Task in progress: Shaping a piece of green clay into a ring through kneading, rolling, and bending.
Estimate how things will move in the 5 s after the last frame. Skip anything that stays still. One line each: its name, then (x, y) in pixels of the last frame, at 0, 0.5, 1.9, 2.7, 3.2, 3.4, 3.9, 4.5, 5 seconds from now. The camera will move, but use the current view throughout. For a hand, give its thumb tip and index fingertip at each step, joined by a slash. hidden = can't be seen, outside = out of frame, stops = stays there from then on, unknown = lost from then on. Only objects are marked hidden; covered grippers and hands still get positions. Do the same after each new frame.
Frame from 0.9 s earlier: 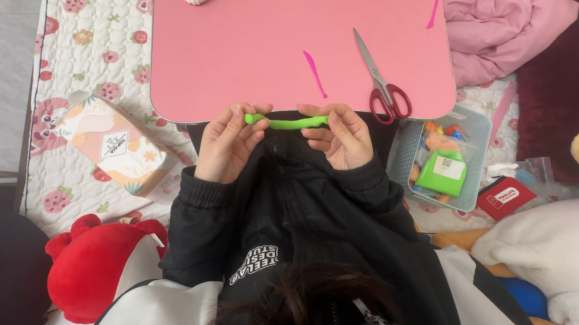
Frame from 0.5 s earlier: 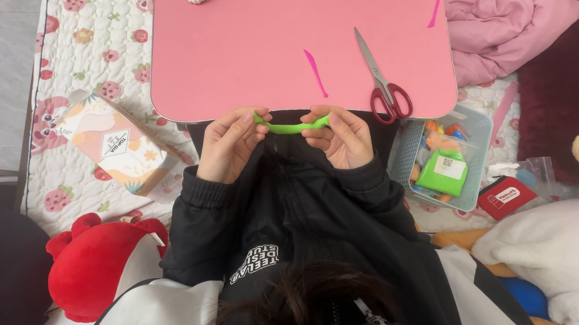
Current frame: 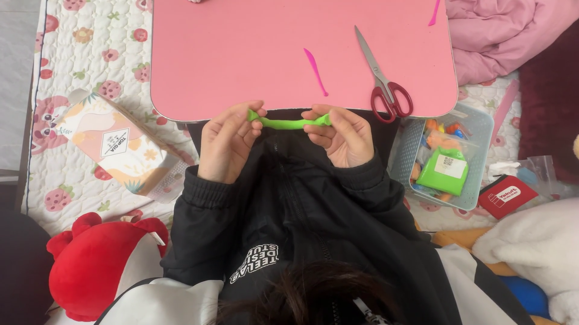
green clay strip: (289, 125) (290, 123) (290, 141) (289, 133) (288, 138) (288, 135) (287, 135) (284, 144) (289, 133)
left hand: (246, 110)/(259, 102) (248, 111)/(259, 97) (244, 112)/(246, 100) (240, 109)/(249, 93) (250, 116)/(250, 100) (251, 116)/(251, 101) (243, 111)/(249, 96) (236, 109)/(249, 98) (242, 110)/(253, 95)
right hand: (333, 115)/(317, 106) (330, 116)/(318, 102) (340, 116)/(332, 98) (334, 122)/(329, 105) (337, 117)/(326, 101) (336, 116)/(325, 98) (332, 119)/(322, 99) (334, 120)/(321, 111) (330, 127)/(318, 114)

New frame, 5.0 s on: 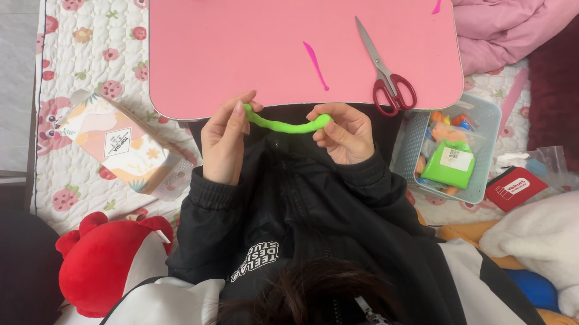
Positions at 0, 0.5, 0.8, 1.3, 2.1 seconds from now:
left hand: (240, 106)/(250, 90) (258, 117)/(264, 111) (262, 118)/(267, 110) (260, 114)/(262, 109) (258, 112)/(264, 110)
right hand: (331, 121)/(319, 107) (328, 119)/(313, 108) (324, 121)/(310, 109) (319, 124)/(309, 114) (315, 128)/(305, 117)

